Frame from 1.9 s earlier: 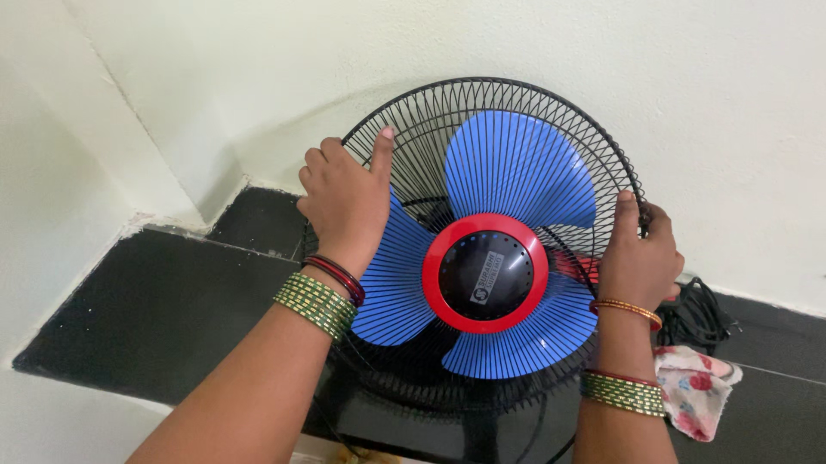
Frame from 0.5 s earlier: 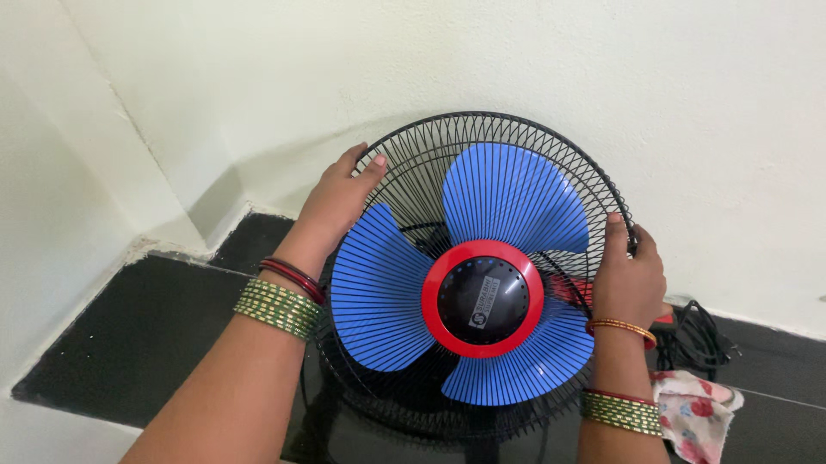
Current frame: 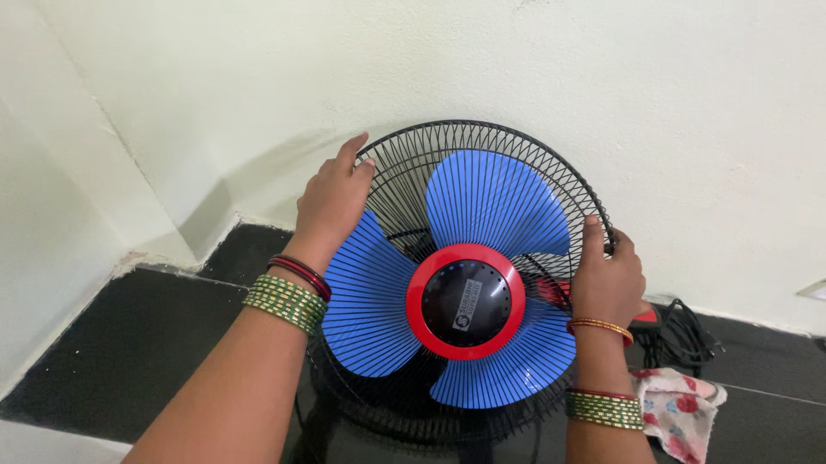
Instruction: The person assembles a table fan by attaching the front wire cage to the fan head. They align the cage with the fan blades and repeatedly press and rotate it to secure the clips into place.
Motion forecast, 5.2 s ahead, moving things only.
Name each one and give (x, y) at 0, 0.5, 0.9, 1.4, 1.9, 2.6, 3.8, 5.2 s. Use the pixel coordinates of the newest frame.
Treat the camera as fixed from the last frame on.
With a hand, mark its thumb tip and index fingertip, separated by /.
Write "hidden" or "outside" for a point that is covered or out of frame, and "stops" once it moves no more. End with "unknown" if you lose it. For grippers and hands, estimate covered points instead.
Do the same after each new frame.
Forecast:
left hand: (370, 161)/(362, 138) (331, 166)/(347, 202) (316, 184)/(337, 223) (322, 181)/(322, 233) (316, 182)/(333, 216) (316, 176)/(337, 200) (297, 169)/(316, 209) (388, 209)/(406, 174)
right hand: (593, 219)/(609, 233) (593, 218)/(609, 235) (592, 224)/(608, 241) (599, 223)/(619, 241) (598, 225)/(619, 239) (602, 228)/(622, 244) (601, 230)/(624, 250) (611, 261)/(617, 254)

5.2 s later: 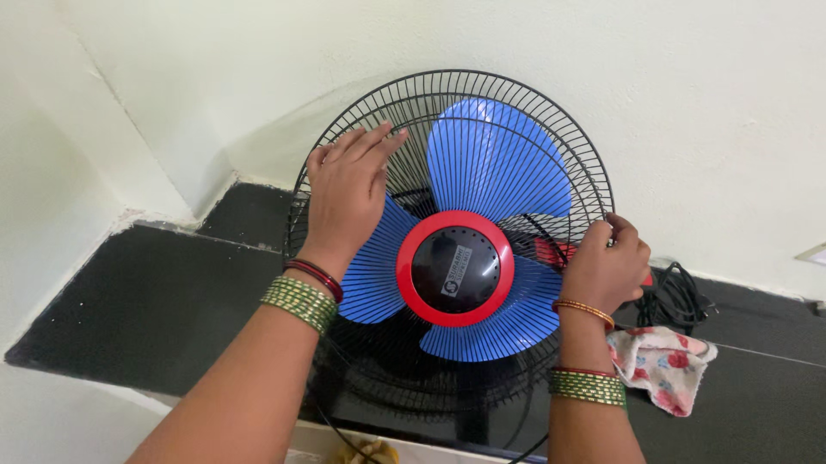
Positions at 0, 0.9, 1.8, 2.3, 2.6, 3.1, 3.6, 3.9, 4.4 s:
front wire fan cage with red and black hub: (454, 268) (458, 262) (457, 260) (458, 254) (460, 255) (464, 253) (470, 255) (474, 257) (475, 265)
black plastic cage locking ring: (436, 351) (436, 351) (436, 351) (436, 351) (436, 351) (445, 331) (473, 341) (475, 342) (498, 265)
left hand: (380, 167)/(399, 131) (396, 151)/(316, 148) (416, 164)/(352, 132) (518, 236)/(485, 187) (539, 259)/(511, 210) (564, 295)/(546, 245) (557, 297)/(546, 247) (554, 295)/(547, 246) (535, 281)/(540, 246)
right hand: (605, 225)/(611, 218) (623, 218)/(626, 210) (612, 216)/(627, 209) (636, 232)/(638, 230) (618, 286)/(614, 271) (581, 309)/(586, 304) (602, 278)/(593, 290) (614, 277)/(601, 293) (650, 234)/(621, 234)

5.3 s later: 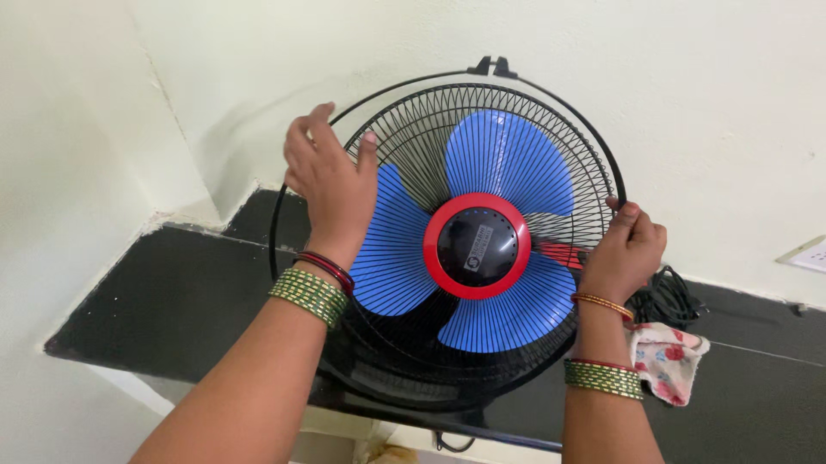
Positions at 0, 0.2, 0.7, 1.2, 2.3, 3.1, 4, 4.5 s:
front wire fan cage with red and black hub: (476, 246) (476, 246) (476, 246) (476, 246) (476, 235) (475, 235) (459, 239) (462, 249)
black plastic cage locking ring: (447, 240) (458, 234) (479, 231) (495, 217) (481, 218) (474, 216) (465, 222) (461, 227)
left hand: (372, 138)/(332, 107) (326, 146)/(280, 122) (335, 169)/(329, 185) (346, 155)/(341, 158) (342, 139)/(337, 146) (334, 133)/(335, 135) (330, 129)/(331, 143) (343, 124)/(336, 150)
right hand: (633, 206)/(614, 206) (645, 213)/(621, 212) (691, 241)/(656, 237) (676, 242)/(647, 239) (629, 223)/(619, 223) (626, 205)/(608, 215) (607, 199)/(596, 212) (606, 201)/(599, 197)

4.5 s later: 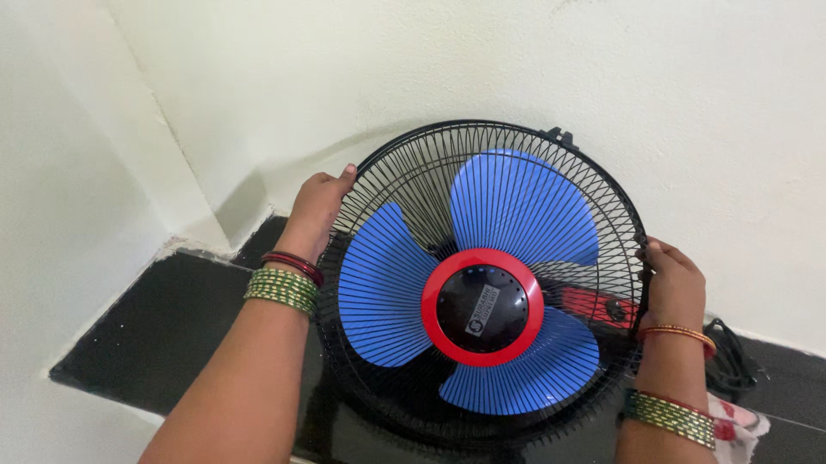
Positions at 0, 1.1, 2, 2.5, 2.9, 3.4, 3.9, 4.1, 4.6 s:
front wire fan cage with red and black hub: (481, 307) (486, 308) (487, 295) (484, 302) (485, 304) (485, 301) (494, 298) (496, 299) (502, 298)
black plastic cage locking ring: (480, 284) (486, 282) (494, 269) (494, 274) (491, 275) (487, 266) (487, 268) (491, 270) (500, 256)
left hand: (353, 164)/(347, 189) (408, 136)/(390, 159) (453, 130)/(420, 153) (445, 133)/(415, 152) (434, 135)/(415, 148) (420, 128)/(406, 137) (482, 181)/(455, 161) (493, 222)/(474, 170) (493, 220)/(451, 194)
right hand: (652, 245)/(643, 239) (650, 231)/(640, 245) (619, 198)/(618, 207) (626, 212)/(621, 214) (642, 215)/(626, 219) (653, 236)/(637, 244) (657, 228)/(657, 246) (656, 227)/(655, 248) (661, 222)/(659, 246)

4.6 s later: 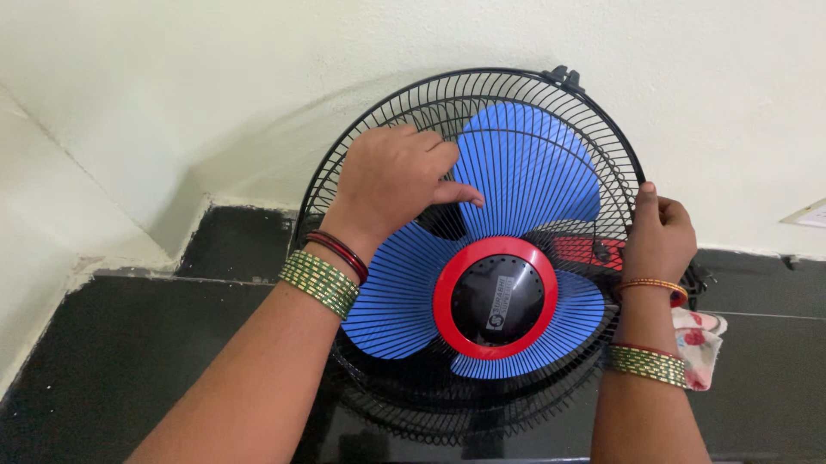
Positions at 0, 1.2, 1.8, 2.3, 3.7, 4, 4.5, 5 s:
front wire fan cage with red and black hub: (494, 296) (474, 294) (486, 292) (494, 285) (488, 276) (485, 269) (483, 260) (477, 255)
black plastic cage locking ring: (475, 232) (478, 238) (475, 238) (492, 252) (482, 247) (478, 238) (475, 232) (468, 226)
left hand: (478, 207)/(423, 179) (394, 221)/(299, 178) (406, 210)/(283, 183) (415, 199)/(296, 167) (278, 201)/(276, 200) (264, 214)/(292, 217) (264, 252)/(299, 258) (268, 266)/(290, 270)
right hand: (650, 183)/(643, 207) (649, 227)/(647, 225) (661, 224)/(648, 225) (674, 221)/(664, 225) (686, 233)/(674, 231) (676, 246)/(659, 245) (659, 284)/(626, 276) (637, 296)/(617, 284)

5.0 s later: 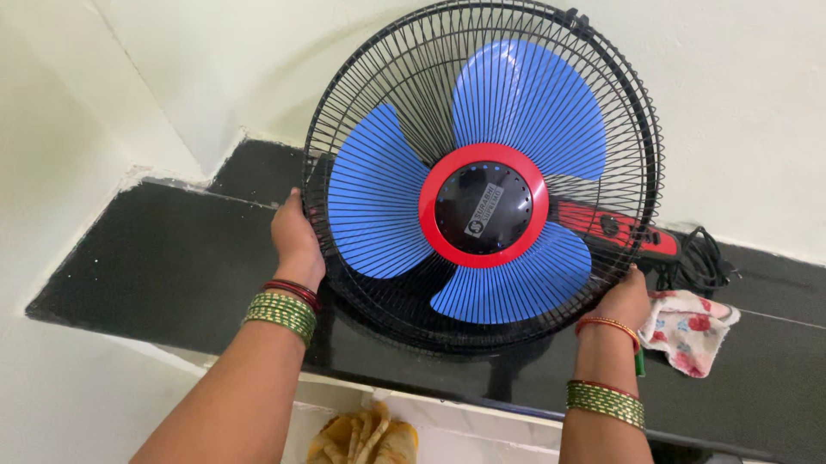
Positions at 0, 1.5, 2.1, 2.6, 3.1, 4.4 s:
front wire fan cage with red and black hub: (483, 205) (483, 208) (483, 197) (483, 204) (483, 208) (472, 191)
left hand: (292, 193)/(310, 200) (292, 209)/(317, 214) (295, 237)/(323, 234) (302, 256)/(330, 263) (305, 262)/(333, 271) (377, 322)/(358, 295)
right hand: (636, 263)/(619, 251) (624, 273)/(606, 262) (598, 289)/(584, 278) (578, 295)/(564, 288) (579, 304)/(561, 293) (529, 340)/(519, 329)

